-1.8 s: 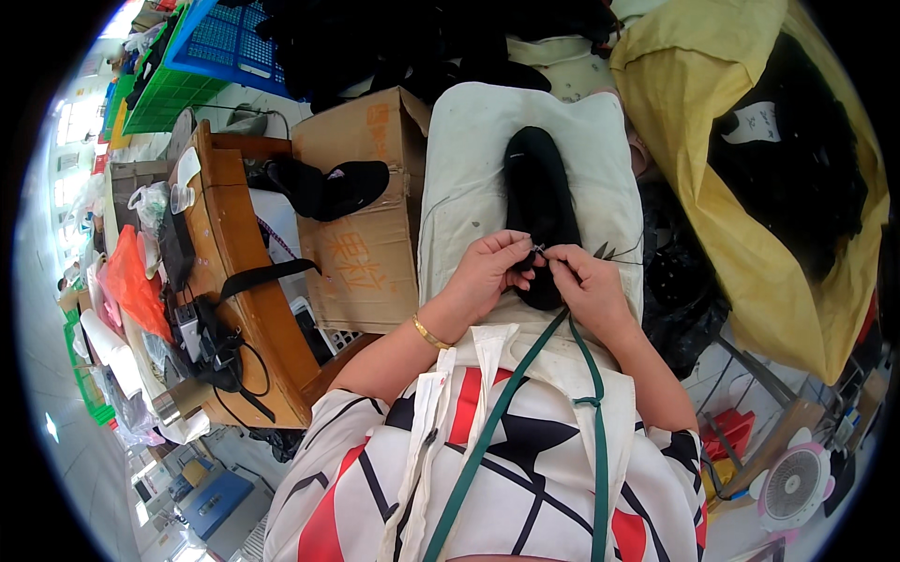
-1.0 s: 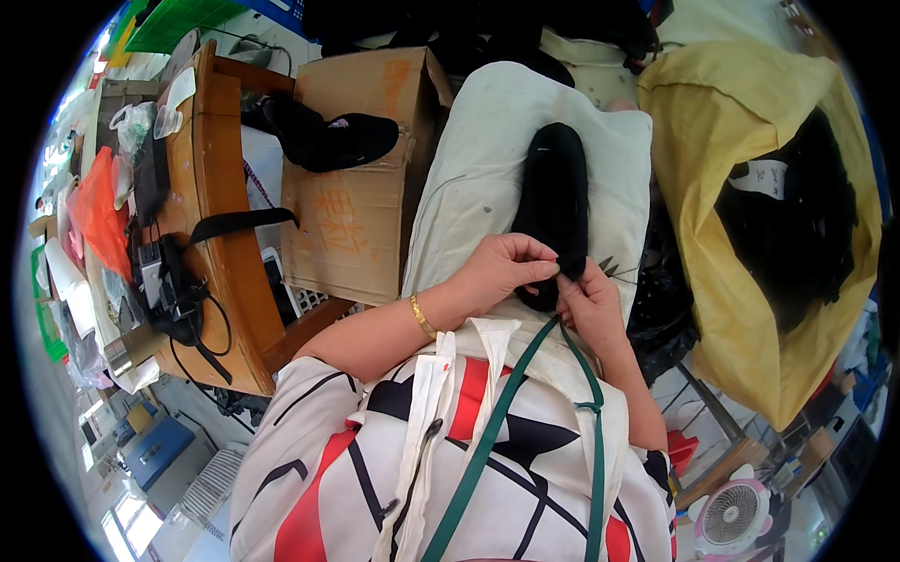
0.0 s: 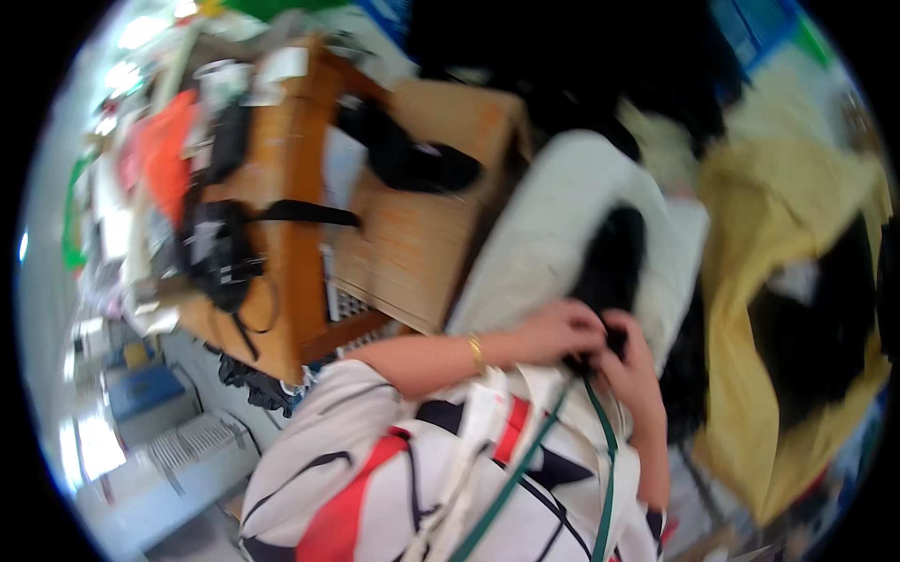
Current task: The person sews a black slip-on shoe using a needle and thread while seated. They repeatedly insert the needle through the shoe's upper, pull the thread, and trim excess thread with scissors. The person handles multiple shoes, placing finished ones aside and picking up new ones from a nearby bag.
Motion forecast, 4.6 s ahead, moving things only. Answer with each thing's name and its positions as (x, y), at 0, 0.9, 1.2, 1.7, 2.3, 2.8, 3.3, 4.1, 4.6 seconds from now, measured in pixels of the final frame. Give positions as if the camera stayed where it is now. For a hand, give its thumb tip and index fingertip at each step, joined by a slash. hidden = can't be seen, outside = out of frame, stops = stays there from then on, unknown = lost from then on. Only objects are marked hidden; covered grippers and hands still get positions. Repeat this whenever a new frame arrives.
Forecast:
black slip-on shoe: (607, 281) (599, 302) (598, 284) stops
needle with black thread: hidden hidden (615, 323) (616, 319) (639, 345) (704, 393) (626, 340) (586, 332) (579, 329)
left hand: (597, 341)/(598, 338) (599, 347)/(596, 337) (585, 326)/(587, 318) (579, 327)/(578, 320) (575, 336)/(580, 325) (573, 336)/(583, 328) (568, 341)/(578, 335) (566, 344)/(574, 339) (566, 343)/(568, 335)
right hand: (601, 349)/(610, 314) (608, 339)/(612, 339) (622, 325)/(630, 319) (618, 320)/(624, 314) (688, 323)/(674, 328) unknown

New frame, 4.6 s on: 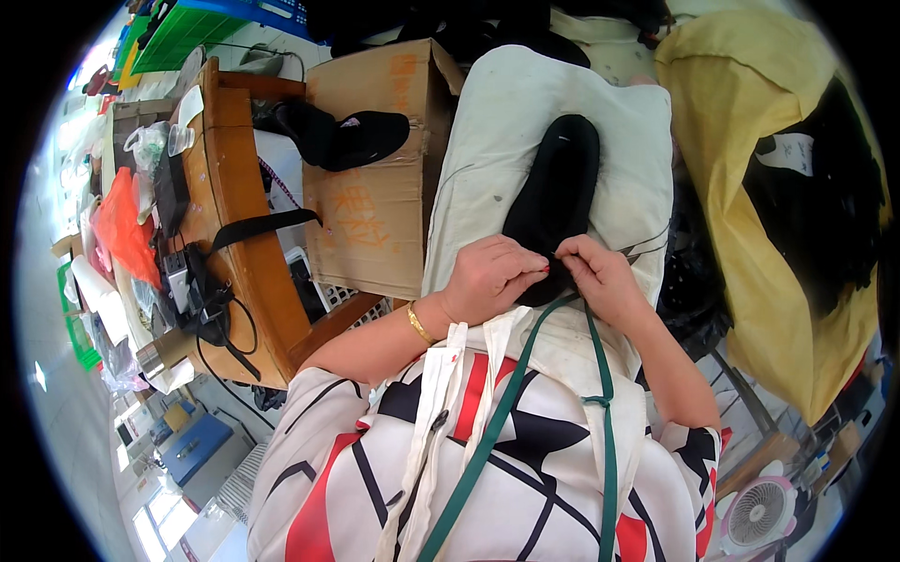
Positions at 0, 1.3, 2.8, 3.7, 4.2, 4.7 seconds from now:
needle with black thread: (554, 256) (690, 239) (549, 256) (540, 251) (590, 213) hidden
left hand: (542, 275)/(539, 266) (544, 266)/(544, 260) (535, 266)/(536, 259) (519, 273)/(540, 258) (536, 267)/(541, 252) (536, 268)/(543, 257)

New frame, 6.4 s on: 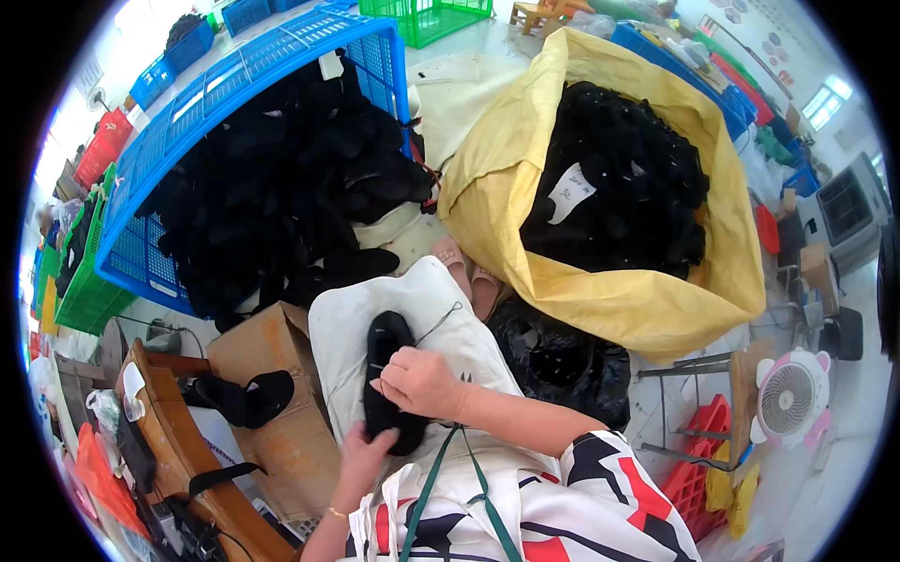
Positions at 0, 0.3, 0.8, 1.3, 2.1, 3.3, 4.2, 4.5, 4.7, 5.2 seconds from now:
black slip-on shoe: (391, 382) (318, 369) (359, 401) (355, 402) (361, 400) stops
needle with black thread: (377, 368) (449, 314) (431, 337) (413, 352) (421, 350) (354, 408) (365, 366) (350, 374) stops
left hand: (397, 434)/(387, 427) (271, 364)/(270, 351) (313, 357)/(309, 368) (344, 390)/(331, 385) (347, 383)/(342, 382) (351, 382)/(344, 370) (337, 368)/(329, 370) (334, 371)/(336, 374) stops
right hand: (383, 381)/(401, 383) (479, 303)/(490, 311) (453, 334)/(455, 327) (354, 379)/(346, 368) (352, 376)/(355, 370) (361, 407)/(372, 416) (375, 373)/(375, 371) (358, 377)/(360, 377) stops

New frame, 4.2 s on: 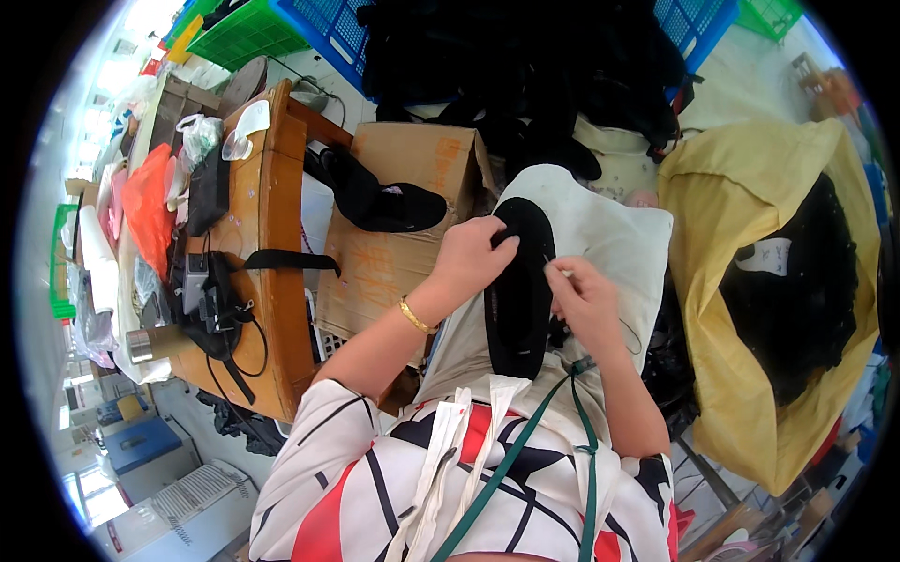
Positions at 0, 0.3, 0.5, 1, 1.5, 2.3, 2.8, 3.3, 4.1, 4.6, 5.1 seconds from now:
needle with black thread: (550, 263) (526, 257) (522, 256) (523, 258) (520, 255) (519, 254) (518, 239) (545, 197) (617, 277) (569, 202) (554, 273)
left hand: (515, 241)/(503, 235) (509, 241)/(506, 244) (511, 242)/(507, 245) (512, 242)/(505, 249) (514, 238)/(506, 249) (515, 237)/(508, 246) (513, 238)/(509, 247) (503, 240)/(510, 244) (508, 240)/(514, 228) (516, 262)/(520, 232) (519, 256)/(541, 242)
right hand: (555, 278)/(553, 275) (533, 268)/(533, 268) (534, 271)/(534, 270) (532, 270)/(532, 268) (526, 272)/(530, 271) (529, 271)/(531, 271) (527, 251)/(532, 245) (536, 197)/(536, 203) (691, 272)/(698, 257) (573, 195)/(567, 209) (578, 276)/(561, 295)

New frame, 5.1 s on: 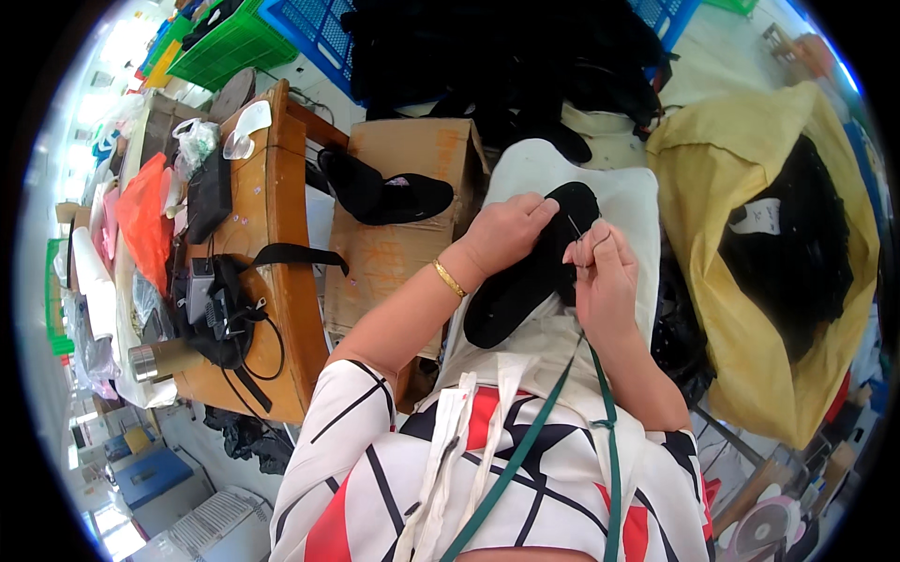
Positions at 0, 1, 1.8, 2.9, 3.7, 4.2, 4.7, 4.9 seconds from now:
black slip-on shoe: (532, 270) (554, 307) (542, 311) (550, 306) (550, 310) (552, 311) (547, 315) (552, 308)
needle with black thread: (577, 229) (657, 286) (572, 260) (676, 299) (600, 288) (594, 272) (572, 265) (627, 263)
left hand: (532, 228)/(553, 211) (578, 280)/(570, 280) (568, 269)/(561, 275) (572, 268)/(561, 259) (589, 278)/(574, 284) (572, 268)/(569, 274) stops
right hand: (599, 230)/(586, 249) (716, 302)/(715, 293) (581, 263)/(585, 264) (799, 336)/(795, 340) (591, 305)/(599, 303) (599, 286)/(601, 283) (585, 265)/(585, 264) (652, 245)/(646, 249)

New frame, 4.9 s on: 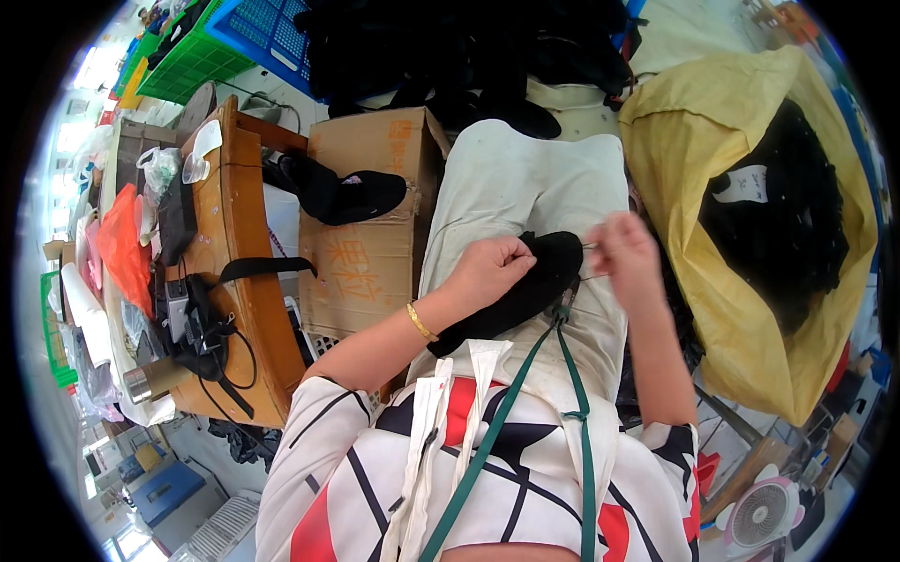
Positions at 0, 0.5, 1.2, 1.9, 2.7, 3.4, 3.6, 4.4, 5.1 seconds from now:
black slip-on shoe: (509, 298) (517, 297) (514, 299) (509, 293) (508, 297) (493, 290) (491, 287) (514, 269) (496, 227)
needle with black thread: (586, 246) (646, 255) (698, 259) (589, 242) (590, 208) (595, 192) (597, 187) (624, 222) hidden
scissors with green strap: (567, 301) (567, 301) (567, 301) (567, 301) (546, 266) (529, 253) (535, 244) (525, 280) (525, 280)
left hand: (531, 261)/(524, 263) (529, 264)/(523, 261) (540, 255)/(531, 256) (529, 241)/(527, 246) (534, 242)/(531, 247) (515, 236)/(513, 241) (508, 235)/(511, 234) (513, 236)/(510, 237) (481, 192)/(483, 219)
right hand: (614, 225)/(607, 230) (789, 271)/(784, 275) unknown

